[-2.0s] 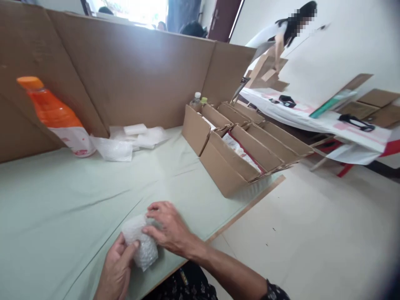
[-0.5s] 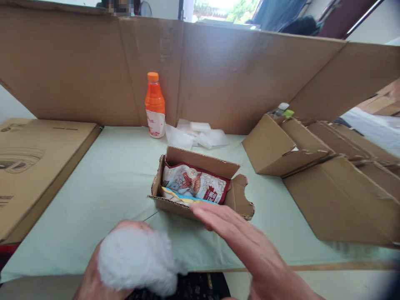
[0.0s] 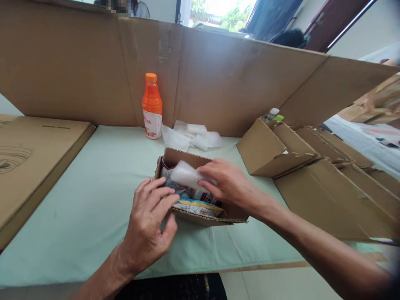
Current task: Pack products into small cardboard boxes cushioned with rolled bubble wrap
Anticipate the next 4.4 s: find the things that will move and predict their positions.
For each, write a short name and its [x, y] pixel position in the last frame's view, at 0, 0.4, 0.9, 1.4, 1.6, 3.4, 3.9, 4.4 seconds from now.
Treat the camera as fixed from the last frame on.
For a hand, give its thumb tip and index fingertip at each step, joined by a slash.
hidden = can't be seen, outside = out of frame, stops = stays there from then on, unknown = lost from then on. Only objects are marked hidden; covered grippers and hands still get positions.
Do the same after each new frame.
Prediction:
rolled bubble wrap: [189, 176] [182, 191] [186, 191] [187, 184] [187, 184] hidden hidden hidden
cardboard box with white snack pouches: [197, 192] [194, 188] [196, 191] [191, 186] [220, 185] [44, 108] hidden hidden
cardboard box with white carton: [274, 150] [274, 150] [274, 150] [274, 150] [274, 150] hidden [272, 149] [223, 175]
left hand: [169, 208]/[179, 196] [166, 206]/[179, 203] [162, 210]/[162, 192] [169, 200]/[163, 184] [182, 204]/[173, 185] unknown
right hand: [202, 180]/[200, 178] [193, 187]/[193, 191] [198, 184]/[204, 181] [214, 213]/[217, 206] [229, 211]/[231, 210] [82, 141]/[79, 130] [267, 139]/[273, 130] [254, 187]/[250, 187]

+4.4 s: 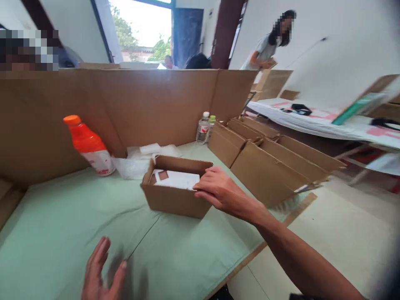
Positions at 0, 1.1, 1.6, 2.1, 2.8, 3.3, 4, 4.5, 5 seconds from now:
cardboard box with white carton: [176, 188] hidden hidden [94, 227] [135, 195] [138, 197] [141, 183] stops
short bubble wrap sheet: hidden [164, 153] [165, 157] [186, 187] stops
long bubble wrap strip: [150, 149] [150, 149] [150, 149] [150, 149] [150, 149] [158, 138] [176, 145] [203, 156] [183, 222]
right hand: [195, 193]/[194, 194] [171, 183]/[165, 180] [169, 165]/[163, 164] [168, 224]/[158, 202] [177, 183]/[168, 181] [161, 141]/[159, 142] [180, 174]/[174, 165] [204, 155]/[196, 155] [190, 180]/[176, 169]

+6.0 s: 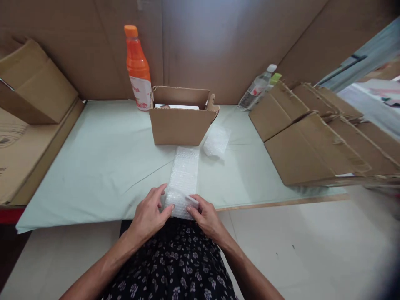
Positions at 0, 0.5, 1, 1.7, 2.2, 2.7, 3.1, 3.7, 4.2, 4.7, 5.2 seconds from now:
cardboard box with white carton: [181, 118] [181, 118] [181, 118] [181, 118] [181, 118] [181, 118] [181, 118] [181, 118] [181, 118] [181, 118] [203, 117]
long bubble wrap strip: [183, 185] [185, 180] [184, 177] [185, 177] [178, 176] [176, 184] [184, 182] [229, 90] [208, 109] stops
left hand: [170, 204]/[167, 186] [171, 195]/[171, 178] [170, 190]/[174, 181] [176, 183]/[177, 173] [179, 181]/[180, 177] [170, 175]/[172, 181] [181, 180]/[179, 176] [175, 160]/[175, 154] [175, 167]/[175, 166] [159, 137]/[150, 131] [179, 142]/[170, 130]
right hand: [188, 206]/[184, 200] [192, 212]/[187, 205] [196, 196]/[195, 188] [190, 194]/[187, 185] [187, 185]/[182, 181] [183, 182]/[181, 184] [185, 178]/[184, 180] [230, 95]/[229, 94] [207, 106]/[212, 111] [230, 99]/[226, 106] [221, 133]/[223, 134]

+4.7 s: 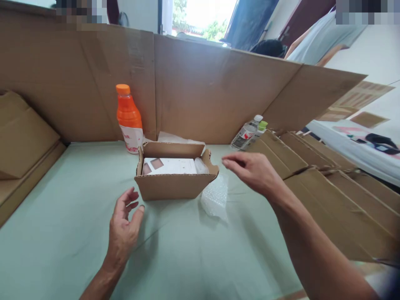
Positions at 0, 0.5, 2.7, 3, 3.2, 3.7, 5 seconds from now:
cardboard box with white carton: [175, 173] [197, 180] hidden hidden hidden outside outside
short bubble wrap sheet: [214, 200] [214, 200] [210, 158] [186, 165] [186, 165] [186, 165] hidden
cardboard box with purple tissue packs: [331, 212] [331, 212] [331, 212] [331, 212] [334, 222] [196, 236] [154, 214]
left hand: [142, 204]/[132, 190] [167, 210]/[157, 189] unknown
right hand: [224, 161]/[219, 164] [217, 197]/[219, 194] [198, 158]/[200, 154] [280, 182]/[294, 167] [332, 206]/[339, 208] [250, 280]/[244, 269] [213, 209]/[207, 208]

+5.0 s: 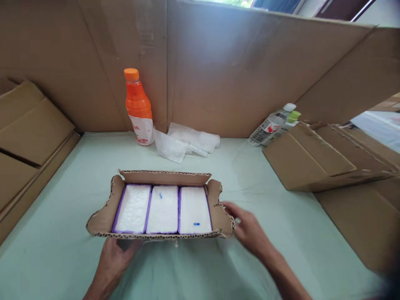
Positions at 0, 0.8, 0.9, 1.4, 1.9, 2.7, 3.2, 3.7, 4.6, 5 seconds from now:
short bubble wrap sheet: hidden [197, 280] [189, 280] [176, 248] [182, 247] [188, 152] [183, 158] [35, 122] stops
cardboard box with purple tissue packs: [162, 210] [179, 170] [179, 170] [179, 170] [179, 170] [179, 170] [179, 170] [179, 170] [106, 164] [85, 135]
left hand: [140, 233]/[132, 226] [180, 262]/[179, 241] [165, 249]/[163, 249] [161, 262]/[167, 234] [142, 247]/[141, 230] [126, 173]/[138, 160] [157, 160]/[159, 161] [166, 150]/[166, 150] [81, 201]/[68, 190] [85, 167]/[62, 159]
right hand: [227, 211]/[219, 209] [197, 257]/[184, 239] [199, 272]/[187, 245] [189, 244]/[181, 228] [225, 240]/[225, 230] [238, 170]/[223, 157] [211, 168]/[209, 171] [221, 149]/[221, 167] [128, 161]/[131, 150] [98, 143]/[104, 139]

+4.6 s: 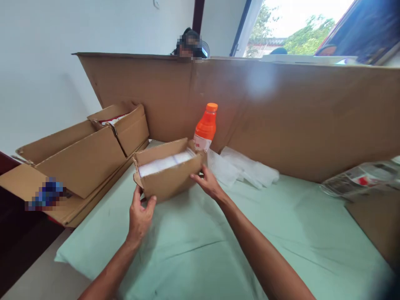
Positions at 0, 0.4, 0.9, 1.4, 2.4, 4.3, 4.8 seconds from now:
cardboard box with purple tissue packs: [169, 171] [154, 144] [147, 144] stops
cardboard box with red snack packets: [378, 225] [378, 225] [378, 225] [378, 225] outside hidden hidden
flat bubble wrap sheet: [223, 169] [223, 169] [223, 169] [222, 179] [249, 193] [249, 193] [297, 256]
left hand: [154, 195]/[146, 183] [155, 169]/[142, 158] [151, 167]/[142, 158] [157, 177]/[146, 167] [223, 216]/[212, 204] unknown
right hand: [191, 174]/[192, 165] [164, 152]/[166, 150] [157, 160]/[156, 157] [226, 178]/[224, 177] outside outside/[268, 259] [301, 256]/[314, 240]

